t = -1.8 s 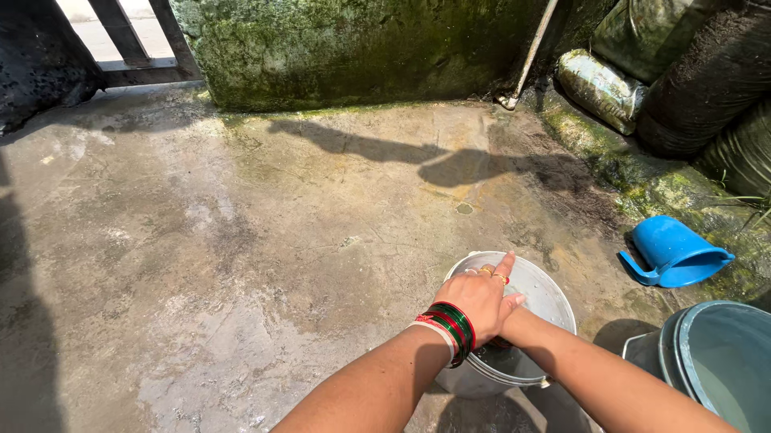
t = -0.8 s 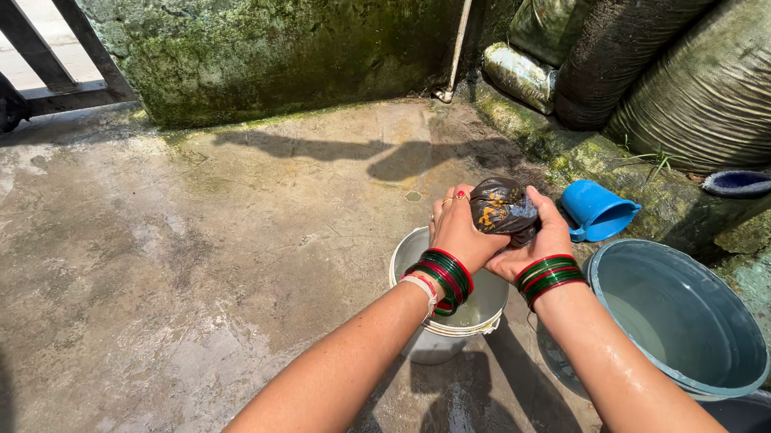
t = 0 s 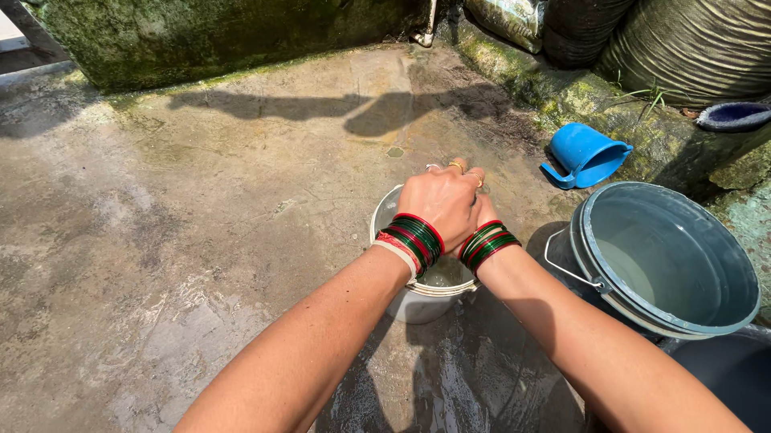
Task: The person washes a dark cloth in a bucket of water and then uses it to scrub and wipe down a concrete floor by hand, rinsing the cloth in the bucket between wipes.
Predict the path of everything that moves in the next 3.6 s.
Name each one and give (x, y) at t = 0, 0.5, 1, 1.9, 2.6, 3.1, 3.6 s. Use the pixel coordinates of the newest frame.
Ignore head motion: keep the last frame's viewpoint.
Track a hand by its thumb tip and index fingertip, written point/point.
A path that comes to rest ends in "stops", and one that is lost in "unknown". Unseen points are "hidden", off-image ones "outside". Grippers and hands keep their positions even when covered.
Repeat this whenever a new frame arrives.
dark wet cloth: (433, 181) (409, 169) (232, 190) outside (98, 160) (247, 95) (132, 198)
left hand: (476, 200)/(473, 182) (388, 145)/(370, 137) (104, 173)/(98, 202) outside (74, 155)/(25, 146) (87, 157)/(36, 146) (119, 144)/(111, 156)
right hand: (460, 180)/(444, 190) (405, 129)/(389, 148) (142, 81)/(186, 96) outside (89, 187)/(60, 162) (216, 107)/(229, 91) (127, 218)/(117, 191)

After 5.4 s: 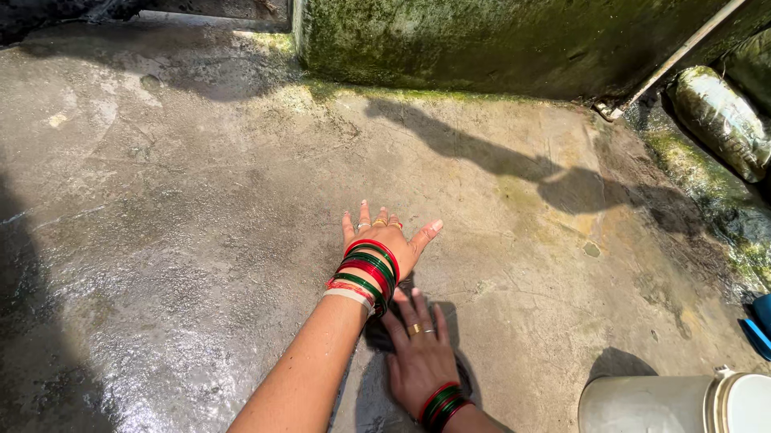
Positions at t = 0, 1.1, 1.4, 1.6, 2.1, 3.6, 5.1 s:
dark wet cloth: (388, 322) (583, 268) outside outside hidden outside (761, 352)
left hand: (437, 223)/(390, 216) (619, 244)/(559, 240) (743, 310)/(693, 313) (714, 370)/(731, 343) (736, 403)/outside outside (733, 385)/(727, 322)
right hand: (396, 362)/(391, 315) (597, 234)/(592, 235) outside (696, 411)/(677, 384) (634, 432)/(611, 402) outside outside

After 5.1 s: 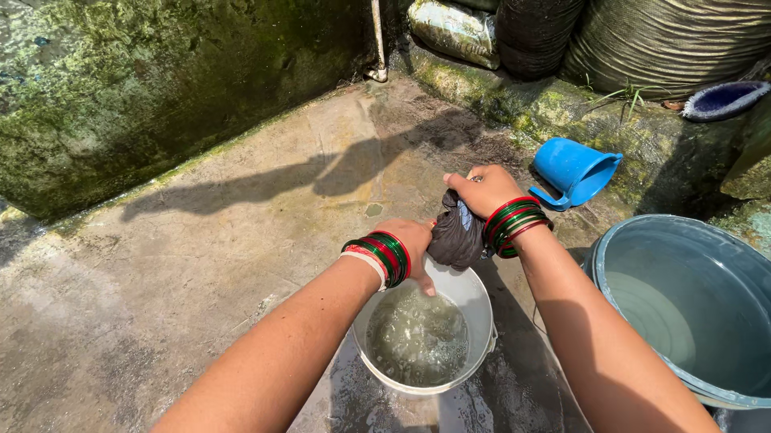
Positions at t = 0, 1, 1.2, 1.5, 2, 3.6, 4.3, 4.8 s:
dark wet cloth: (457, 233) (423, 182) (511, 275) outside outside outside outside outside
left hand: (437, 276)/(428, 225) (404, 182)/(407, 183) (474, 262)/(473, 263) (570, 402)/(572, 399) outside outside outside outside
right hand: (447, 176)/(470, 196) (436, 131)/(469, 144) (514, 283)/(552, 310) (497, 432)/(536, 414) outside outside outside outside

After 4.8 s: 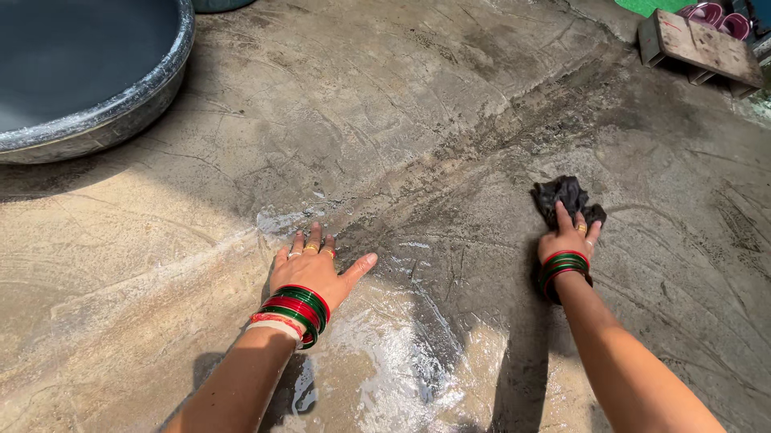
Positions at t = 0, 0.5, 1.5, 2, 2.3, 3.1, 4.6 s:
dark wet cloth: (564, 204) (400, 219) (342, 219) (272, 255) (295, 257) (266, 262) (144, 307)
left hand: (373, 260)/(325, 232) (395, 272)/(347, 238) (274, 261)/(225, 248) (227, 306)/(188, 287) (179, 338)/(134, 323) (102, 382)/(60, 380) outside
right hand: (544, 232)/(546, 198) (414, 271)/(404, 226) (317, 286)/(317, 236) (319, 294)/(284, 272) (316, 314)/(283, 283) (249, 314)/(236, 271) (161, 362)/(126, 325)

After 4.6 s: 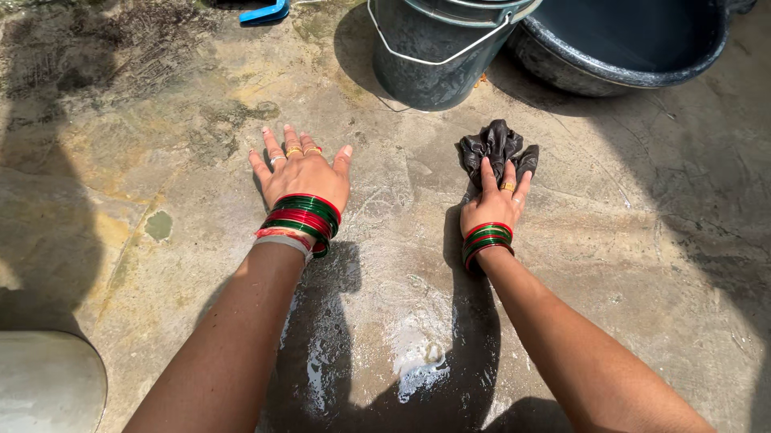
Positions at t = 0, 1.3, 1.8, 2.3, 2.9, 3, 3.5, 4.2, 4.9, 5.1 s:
dark wet cloth: (496, 154) (416, 124) (348, 79) (164, 139) (162, 68) (169, 81) (256, 34) (258, 75) stops
blue plastic mug: (265, 11) (265, 11) (265, 11) (265, 11) outside outside outside stops
grey-teal bucket with wire handle: (440, 48) (440, 48) (440, 48) (440, 48) (440, 48) (440, 48) (440, 48) (440, 48) (514, 27) (593, 59)
left hand: (343, 149)/(298, 135) (293, 122)/(273, 150) (258, 122)/(215, 123) (216, 114)/(172, 114) (259, 172)/(198, 125) (257, 170)/(196, 125) (257, 176)/(195, 130) outside (507, 104)/(443, 19) (588, 148)/(528, 64)
right hand: (467, 200)/(470, 156) (387, 168)/(396, 127) (355, 133)/(340, 92) (226, 172)/(200, 153) (203, 108)/(174, 83) (227, 121)/(187, 102) (280, 84)/(253, 56) outside (533, 108)/(552, 105) (624, 140)/(637, 131)

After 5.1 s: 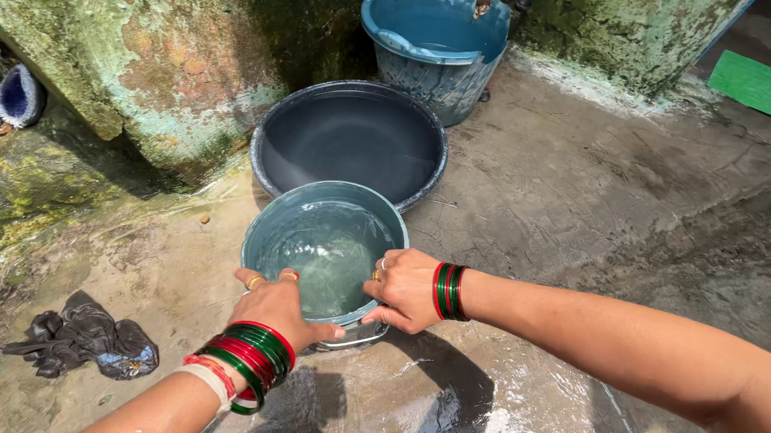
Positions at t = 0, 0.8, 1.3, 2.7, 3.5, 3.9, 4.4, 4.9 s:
dark wet cloth: (87, 340) (87, 340) (87, 340) (87, 340) (87, 340) (87, 340) (87, 340) (96, 373)
grey-teal bucket with wire handle: (325, 259) (468, 167) (475, 127) (453, 178) (453, 178) hidden hidden hidden
small orange scrap: hidden hidden hidden (386, 255) (316, 270) hidden hidden hidden
small brown pebble: (205, 220) hidden hidden (220, 277) hidden hidden hidden hidden
left hand: (343, 341)/(283, 276) (443, 191)/(428, 167) (425, 147)/(419, 110) (231, 299)/(217, 278) (302, 274)/(288, 260) (134, 328)/(132, 327) (62, 254)/(29, 240) (137, 307)/(117, 311)
right hand: (367, 323)/(386, 297) (473, 203)/(490, 196) (447, 156)/(461, 144) (247, 275)/(238, 275) (327, 266)/(318, 267) (209, 338)/(204, 344) (70, 155)/(65, 123) (139, 399)/(106, 368)

